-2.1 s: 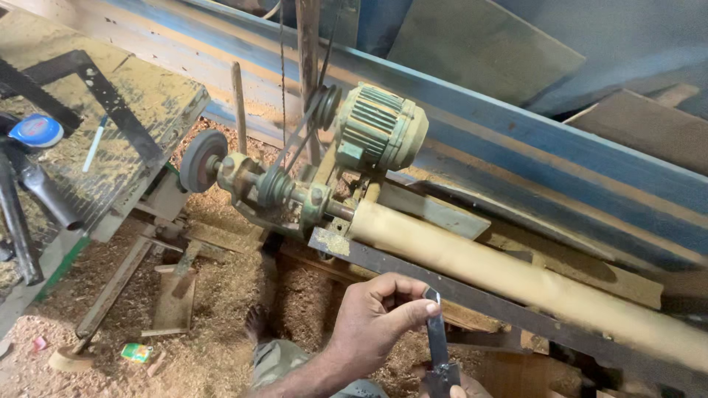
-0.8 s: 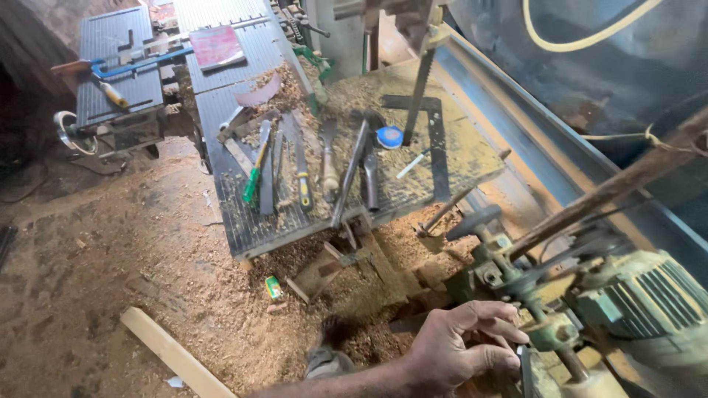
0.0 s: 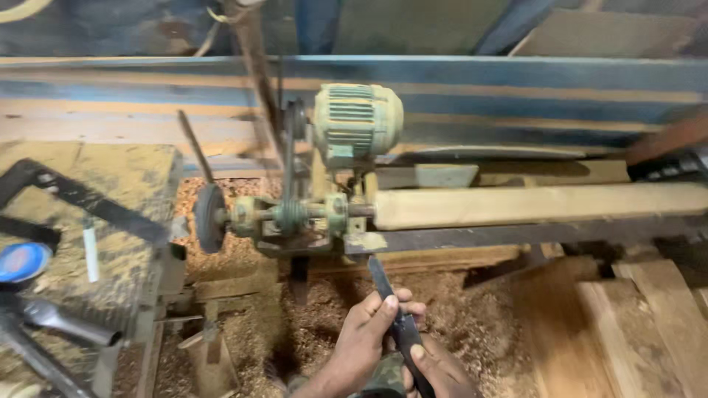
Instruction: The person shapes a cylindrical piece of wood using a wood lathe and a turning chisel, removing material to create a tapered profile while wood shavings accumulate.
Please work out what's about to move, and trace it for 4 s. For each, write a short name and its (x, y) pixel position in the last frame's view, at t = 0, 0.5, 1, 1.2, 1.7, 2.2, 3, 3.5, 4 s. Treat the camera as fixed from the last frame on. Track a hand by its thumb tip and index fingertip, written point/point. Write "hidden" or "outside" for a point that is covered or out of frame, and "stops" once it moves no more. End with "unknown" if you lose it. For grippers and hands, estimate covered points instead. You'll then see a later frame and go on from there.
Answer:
dark metal turning chisel: (404, 328) (377, 299) (390, 299) (389, 300) (386, 300) stops
left hand: (390, 299)/(407, 298) (369, 246)/(385, 253) (389, 248)/(403, 265) (393, 249)/(405, 266) (393, 250)/(404, 268) (390, 246)/(399, 262) (386, 247)/(395, 257) (388, 248)/(395, 258) (393, 248)/(402, 267)
right hand: (417, 347)/(403, 331) (380, 290)/(369, 303) (394, 294)/(378, 303) (394, 294)/(378, 303) (392, 297)/(376, 303) (389, 291)/(376, 301) (387, 290)/(376, 299) (385, 287)/(371, 293) (390, 293)/(376, 301)

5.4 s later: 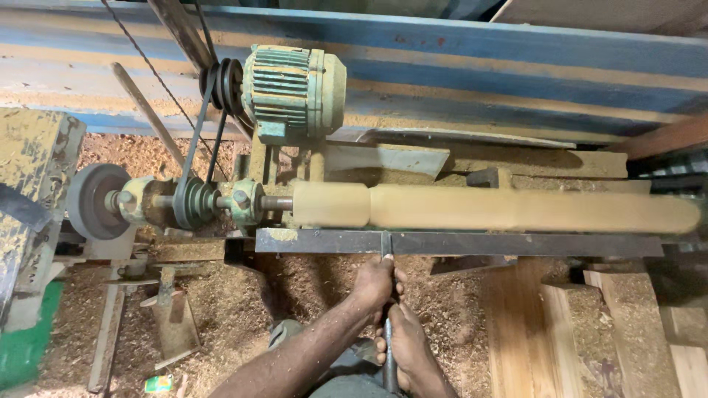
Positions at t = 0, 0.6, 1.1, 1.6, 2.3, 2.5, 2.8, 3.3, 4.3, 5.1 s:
dark metal turning chisel: (388, 310) (393, 306) (393, 307) (396, 305) (393, 304) (394, 304) (402, 312) (396, 306) (387, 305) (386, 304)
left hand: (387, 260)/(397, 273) (386, 258)/(398, 266) (391, 258)/(401, 274) (396, 256)/(406, 274) (387, 251)/(398, 271) (385, 254)/(397, 269) (407, 257)/(415, 276) (396, 252)/(405, 275) (381, 250)/(392, 270) (377, 250)/(388, 268)
right hand: (392, 305)/(380, 315) (395, 299)/(386, 311) (398, 304)/(388, 315) (399, 302)/(391, 310) (396, 298)/(387, 308) (399, 299)/(389, 308) (406, 308)/(397, 315) (398, 300)/(392, 312) (388, 301)/(380, 310) (388, 296)/(379, 307)

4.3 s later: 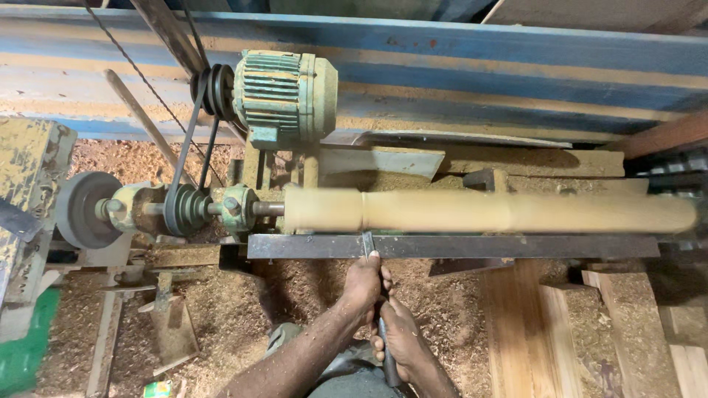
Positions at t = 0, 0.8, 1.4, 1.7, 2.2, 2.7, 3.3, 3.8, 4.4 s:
dark metal turning chisel: (379, 307) (378, 306) (383, 307) (386, 310) (393, 313) (393, 311) (387, 309) (382, 307) (380, 309)
left hand: (373, 253)/(385, 272) (369, 252)/(381, 270) (379, 255)/(390, 274) (386, 260)/(396, 279) (396, 263)/(406, 279) (395, 256)/(403, 278) (386, 255)/(396, 274) (381, 255)/(390, 271) (375, 254)/(384, 271)
right hand: (380, 303)/(372, 313) (380, 299)/(371, 310) (387, 302)/(376, 313) (389, 303)/(380, 315) (398, 311)/(388, 319) (396, 306)/(388, 316) (391, 305)/(380, 308) (386, 301)/(376, 312) (382, 301)/(372, 313)

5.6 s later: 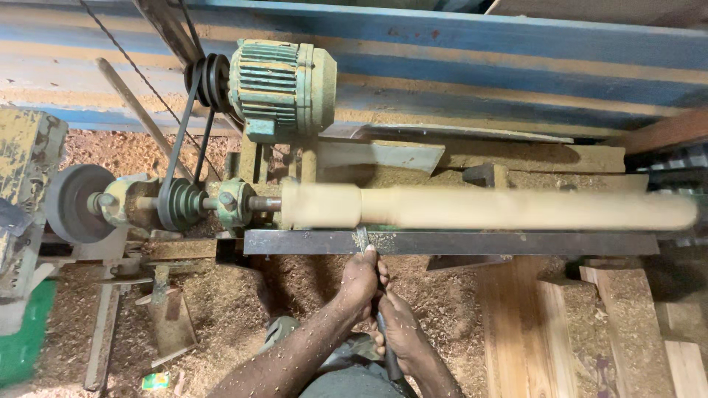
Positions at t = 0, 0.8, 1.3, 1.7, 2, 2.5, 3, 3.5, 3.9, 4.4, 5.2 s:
dark metal turning chisel: (377, 303) (384, 305) (387, 306) (389, 306) (396, 311) (395, 307) (394, 305) (392, 305) (391, 305) (388, 305) (376, 304)
left hand: (368, 247)/(379, 263) (380, 252)/(391, 274) (387, 251)/(398, 274) (393, 252)/(401, 276) (400, 257)/(407, 282) (396, 251)/(403, 271) (393, 248)/(401, 269) (390, 248)/(399, 267) (389, 248)/(398, 264) (387, 248)/(396, 265) (369, 247)/(381, 269)
right hand: (380, 292)/(367, 303) (388, 300)/(377, 310) (392, 299)/(381, 310) (393, 300)/(383, 310) (400, 308)/(389, 313) (399, 301)/(388, 310) (397, 299)/(386, 302) (394, 298)/(384, 307) (394, 298)/(383, 308) (392, 297)/(381, 307) (381, 299)/(370, 304)

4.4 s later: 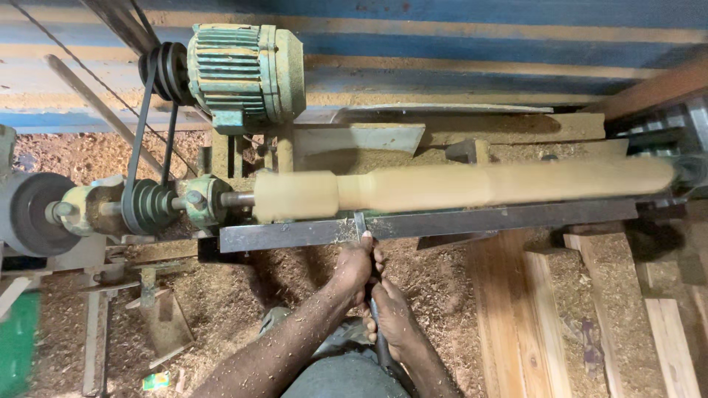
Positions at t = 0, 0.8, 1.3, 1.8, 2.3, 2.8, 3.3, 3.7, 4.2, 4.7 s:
dark metal turning chisel: (371, 292) (359, 292) (360, 292) (357, 292) (354, 291) (364, 294) (373, 291) (401, 295) (409, 299) (400, 293)
left hand: (367, 235)/(377, 251) (349, 235)/(362, 256) (349, 236)/(361, 253) (351, 235)/(363, 256) (356, 239)/(365, 253) (361, 238)/(371, 255) (361, 235)/(375, 253) (402, 238)/(411, 259) (409, 246)/(418, 265) (402, 236)/(407, 255)
right hand: (374, 284)/(363, 295) (363, 287)/(352, 293) (362, 285)/(352, 294) (362, 286)/(351, 295) (358, 286)/(347, 293) (367, 285)/(356, 299) (379, 284)/(366, 283) (407, 287)/(393, 297) (415, 294)/(399, 305) (408, 290)/(394, 304)

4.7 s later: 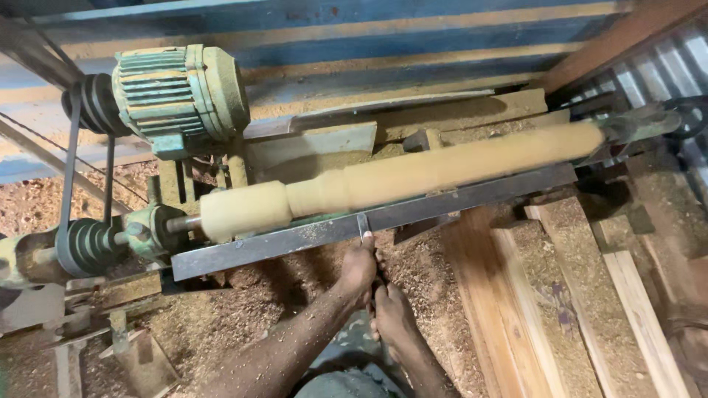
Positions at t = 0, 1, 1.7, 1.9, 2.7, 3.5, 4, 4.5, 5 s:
dark metal turning chisel: (374, 292) (372, 290) (364, 289) (377, 292) (369, 289) (380, 290) (374, 288) (367, 287) (359, 287)
left hand: (368, 236)/(376, 253) (356, 236)/(368, 249) (343, 236)/(356, 248) (370, 237)/(381, 246) (356, 236)/(368, 247) (375, 235)/(385, 247) (364, 233)/(374, 249) (355, 234)/(368, 247) (343, 233)/(354, 249)
right hand: (381, 288)/(369, 304) (375, 284)/(367, 301) (366, 282)/(359, 295) (380, 287)/(371, 298) (370, 283)/(365, 296) (380, 282)/(372, 295) (377, 282)/(369, 297) (370, 284)/(362, 296) (361, 283)/(356, 297)

